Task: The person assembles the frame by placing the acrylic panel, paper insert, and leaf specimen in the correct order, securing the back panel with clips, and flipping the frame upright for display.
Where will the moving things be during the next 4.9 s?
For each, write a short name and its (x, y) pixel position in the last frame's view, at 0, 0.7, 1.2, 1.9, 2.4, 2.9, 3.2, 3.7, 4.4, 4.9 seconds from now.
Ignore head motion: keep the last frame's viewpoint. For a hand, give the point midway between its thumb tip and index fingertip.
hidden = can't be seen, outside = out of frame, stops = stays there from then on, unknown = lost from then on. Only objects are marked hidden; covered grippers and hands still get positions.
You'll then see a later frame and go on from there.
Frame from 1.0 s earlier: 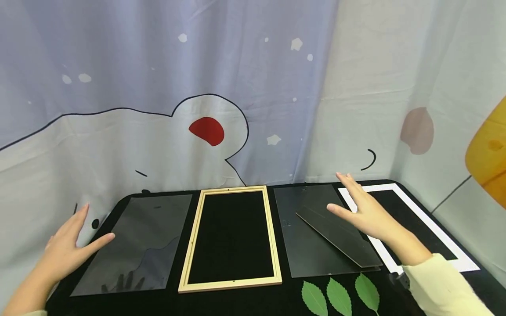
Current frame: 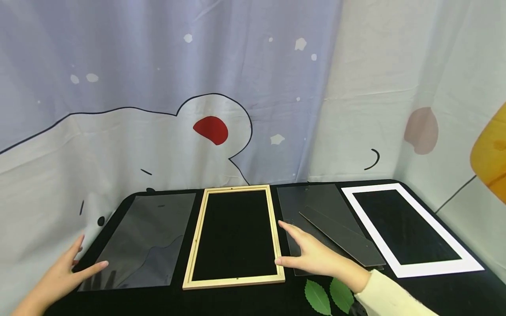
clear acrylic panel: (146, 237) (146, 237) (146, 237) (146, 237) (146, 237) (146, 237) (145, 236) (144, 236) (139, 234) (168, 233)

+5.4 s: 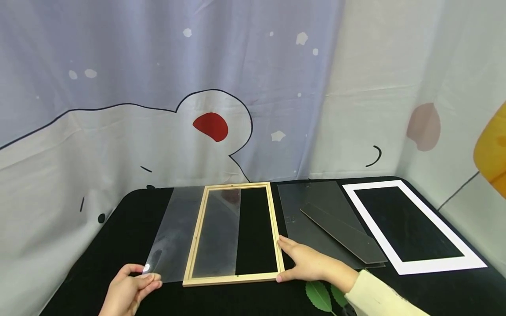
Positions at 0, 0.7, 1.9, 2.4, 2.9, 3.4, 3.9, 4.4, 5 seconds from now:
clear acrylic panel: (199, 229) (228, 227) (236, 228) stops
left hand: (151, 270) (180, 266) (193, 261) (194, 261) (195, 262) (195, 262) (196, 261) (196, 264) (195, 271)

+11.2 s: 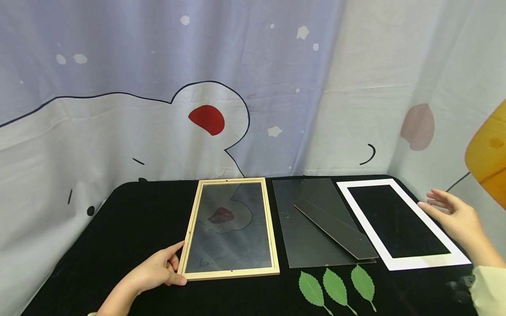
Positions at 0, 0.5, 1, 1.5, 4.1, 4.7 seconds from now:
white paper mat insert: (395, 219) (395, 219) (395, 219) (394, 219) (397, 212) (378, 200)

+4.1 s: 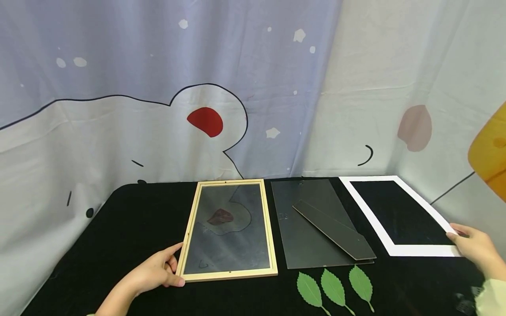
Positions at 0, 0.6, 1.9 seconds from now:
white paper mat insert: (395, 212) (376, 201) hidden
right hand: (446, 226) (419, 217) unknown

